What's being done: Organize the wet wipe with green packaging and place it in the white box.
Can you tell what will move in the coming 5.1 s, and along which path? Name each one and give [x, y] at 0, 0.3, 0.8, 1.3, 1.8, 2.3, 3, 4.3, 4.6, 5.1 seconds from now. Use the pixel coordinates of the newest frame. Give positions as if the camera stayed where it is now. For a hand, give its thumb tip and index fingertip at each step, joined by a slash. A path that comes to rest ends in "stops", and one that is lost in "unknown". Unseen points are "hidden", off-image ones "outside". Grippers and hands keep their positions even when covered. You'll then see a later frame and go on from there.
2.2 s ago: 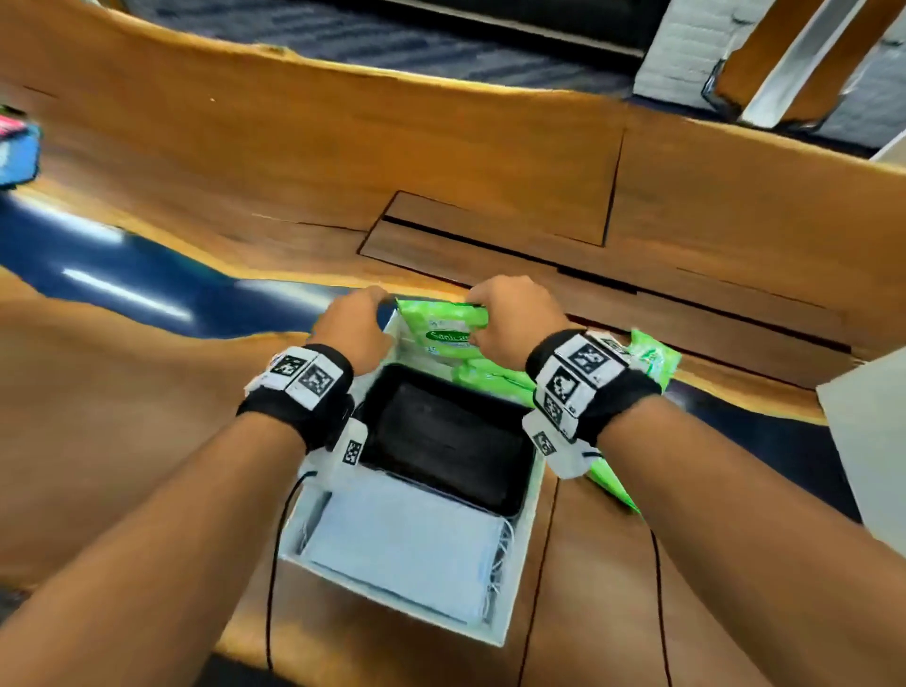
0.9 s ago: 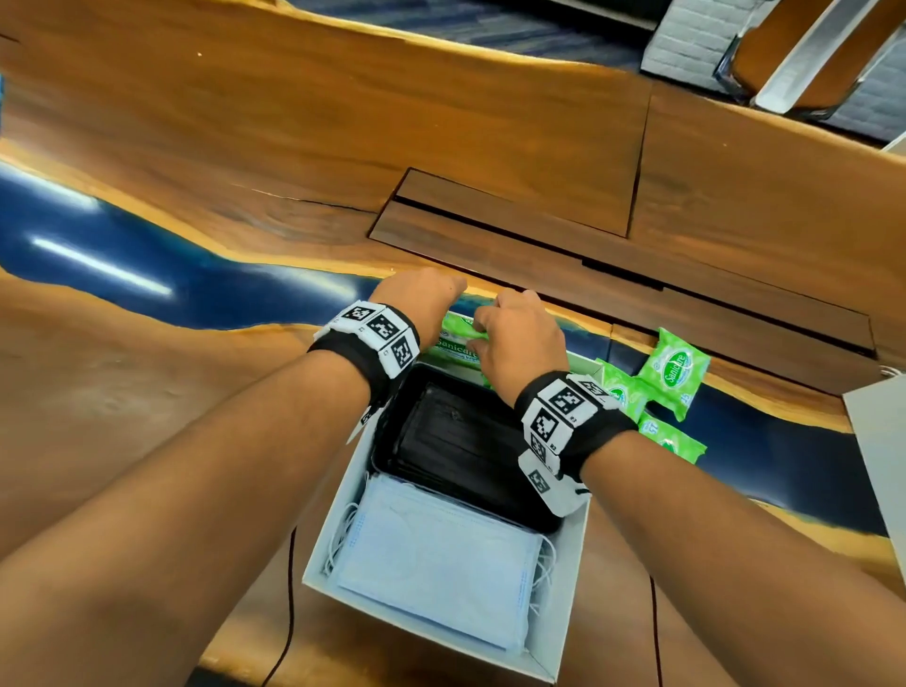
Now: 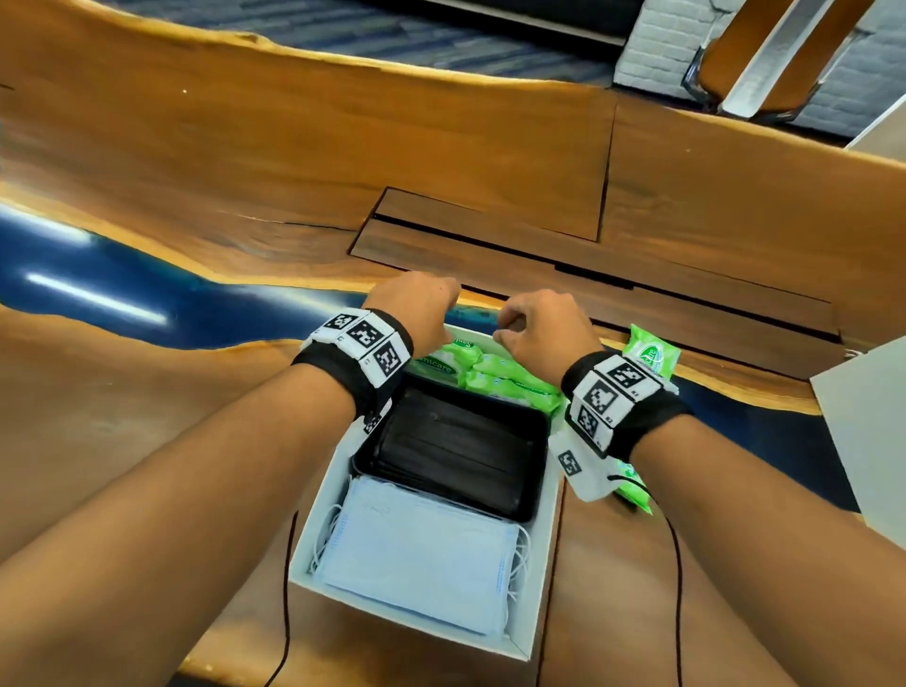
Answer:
green wet wipe pack: [634, 490] [634, 490] [634, 490] [651, 462] [697, 453] [663, 382] [426, 349] [409, 343] stops
left hand: [444, 330]/[442, 305] [568, 369]/[557, 335] [687, 461]/[665, 418] [643, 489]/[612, 427] [672, 452]/[652, 426] [612, 319]/[618, 332] [362, 358]/[382, 356] [365, 360]/[398, 311] [378, 356]/[399, 327] [377, 353]/[404, 317]
right hand: [491, 332]/[496, 330] [568, 362]/[566, 347] [675, 453]/[681, 428] [656, 462]/[674, 438] [695, 471]/[690, 448] [665, 393]/[669, 379] [457, 337]/[442, 313] [464, 364]/[439, 354] [423, 353]/[431, 337] [440, 352]/[425, 347]

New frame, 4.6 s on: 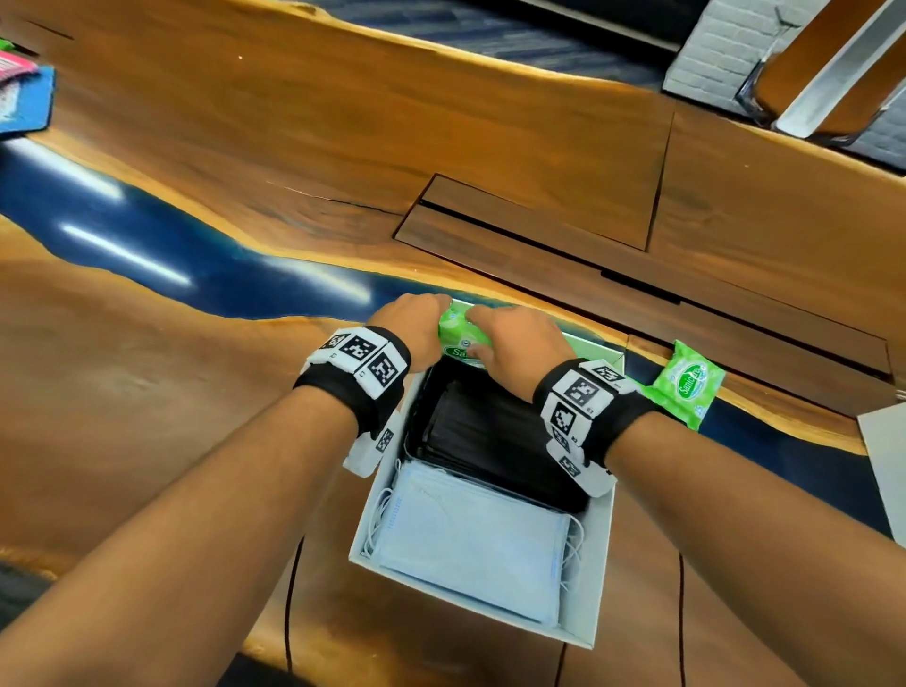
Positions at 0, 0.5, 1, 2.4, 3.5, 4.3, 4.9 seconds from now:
green wet wipe pack: [459, 331] [459, 332] [470, 340] [510, 378] [510, 378] hidden hidden
green wet wipe pack: [653, 395] [653, 395] [653, 395] hidden [643, 415] [670, 384] [502, 348]
left hand: [426, 345]/[447, 318] [424, 342]/[453, 308] [435, 342]/[461, 309] [505, 351]/[497, 336] [627, 432]/[598, 389] [676, 385]/[672, 361] [457, 333]/[464, 296]
right hand: [473, 348]/[481, 332] [490, 348]/[473, 341] [510, 357]/[502, 362] [591, 383]/[582, 386] [637, 468]/[656, 473] [683, 400]/[669, 375] [517, 370]/[535, 358]

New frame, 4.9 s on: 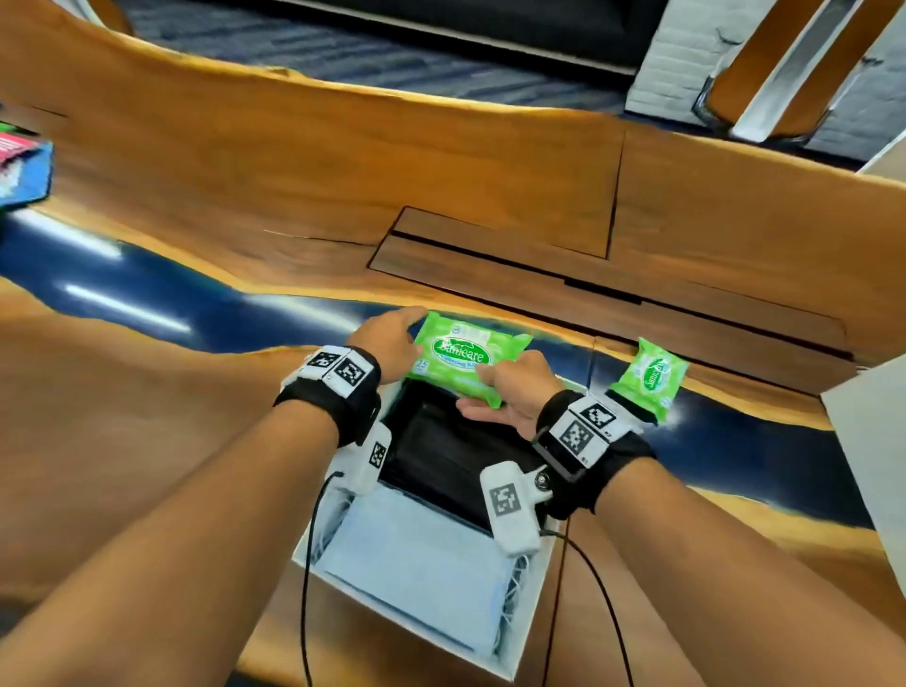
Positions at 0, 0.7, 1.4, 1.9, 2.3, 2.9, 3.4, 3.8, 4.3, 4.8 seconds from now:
green wet wipe pack: [463, 356] [452, 363] [447, 363] [446, 364] [444, 365] [455, 373] [454, 364] stops
left hand: [420, 345]/[426, 312] [439, 337]/[442, 324] [443, 344]/[436, 330] [439, 326]/[442, 336] [439, 334]/[443, 338] [411, 394]/[461, 331] [414, 410]/[467, 321] [576, 374]/[568, 323] [696, 418]/[668, 389] [683, 413]/[628, 356]
right hand: [476, 374]/[495, 362] [477, 357]/[493, 380] [455, 405]/[477, 367] [451, 400]/[475, 376] [452, 400]/[475, 366] [491, 429]/[510, 339] [502, 397]/[535, 329] [652, 395]/[675, 376] [689, 428]/[701, 399] [704, 405]/[687, 377]

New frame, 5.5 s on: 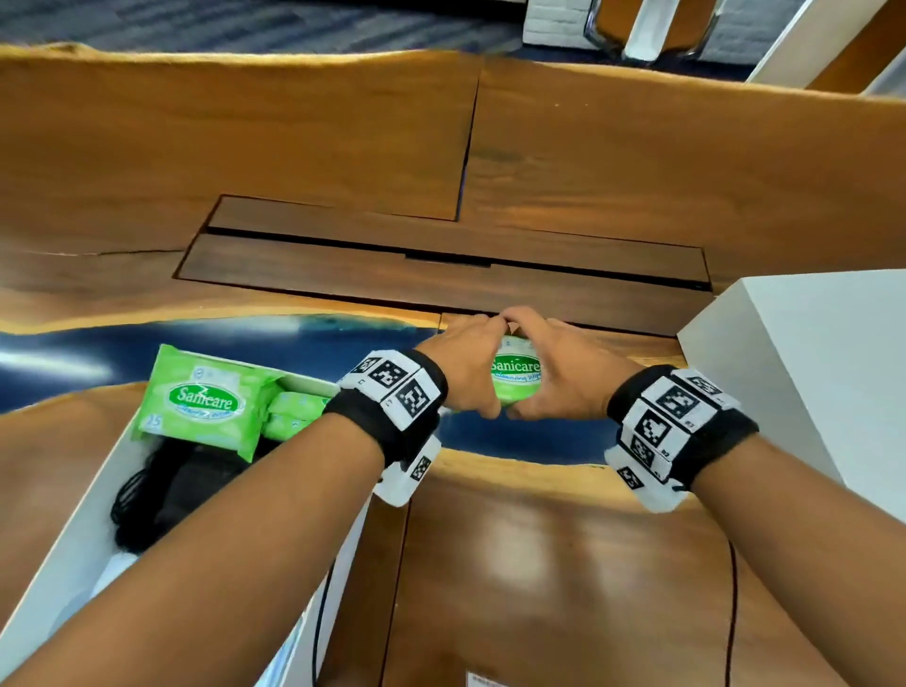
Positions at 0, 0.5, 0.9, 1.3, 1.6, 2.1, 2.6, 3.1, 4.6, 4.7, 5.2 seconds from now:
green wet wipe pack: [205, 401] [205, 401] [200, 397] [203, 404] [204, 401] [168, 391] [181, 394] [182, 390] [187, 390] [183, 390] [232, 392]
green wet wipe pack: [515, 371] [364, 380] [292, 395] [296, 412] [294, 413] [301, 412] [322, 415] [322, 412] [301, 415] [293, 417] [285, 411]
left hand: [492, 413]/[498, 349] [319, 422]/[310, 316] [262, 438]/[222, 346] [242, 433]/[226, 347] [243, 426]/[227, 345] [257, 466]/[274, 343] [271, 449]/[295, 351] [281, 445]/[297, 349] [263, 445]/[282, 341] [264, 458]/[280, 343] [210, 421]/[236, 337]
right hand: [500, 420]/[495, 327] [357, 427]/[371, 365] [280, 450]/[289, 392] [293, 457]/[291, 410] [292, 453]/[291, 410] [283, 459]/[288, 413] [349, 404]/[358, 382] [355, 385]/[345, 388] [291, 465]/[307, 362] [281, 469]/[293, 363] [266, 447]/[274, 369]

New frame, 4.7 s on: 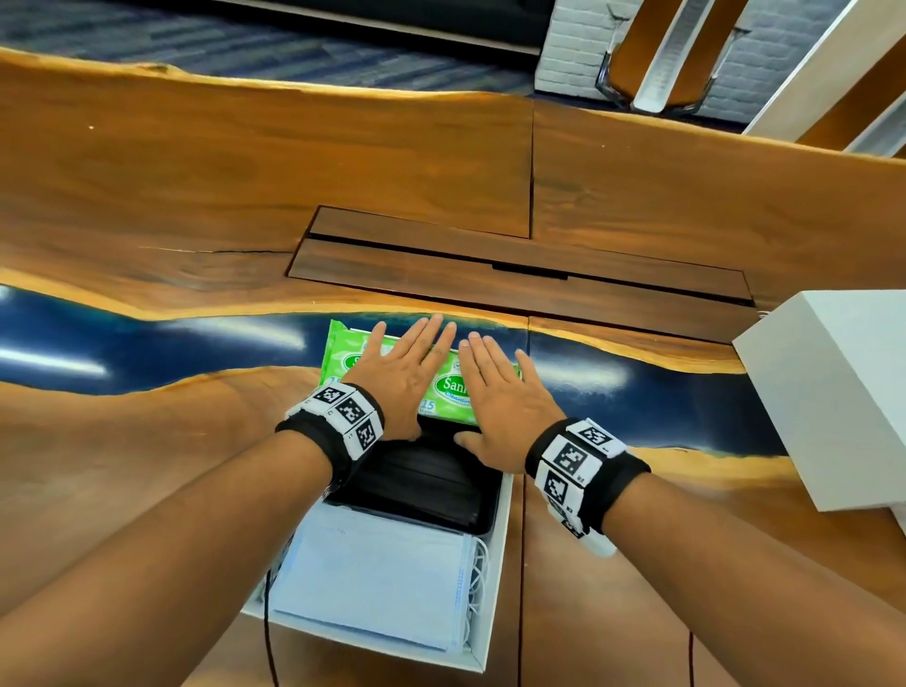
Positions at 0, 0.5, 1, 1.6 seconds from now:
green wet wipe pack: [361, 363] [387, 369] [383, 372] [374, 370]
left hand: [422, 426]/[447, 326] [372, 393]/[393, 321] [394, 419]/[373, 306] [345, 321]/[340, 338]
right hand: [452, 431]/[463, 341] [439, 412]/[442, 347] [442, 395]/[465, 330] [489, 376]/[497, 347]

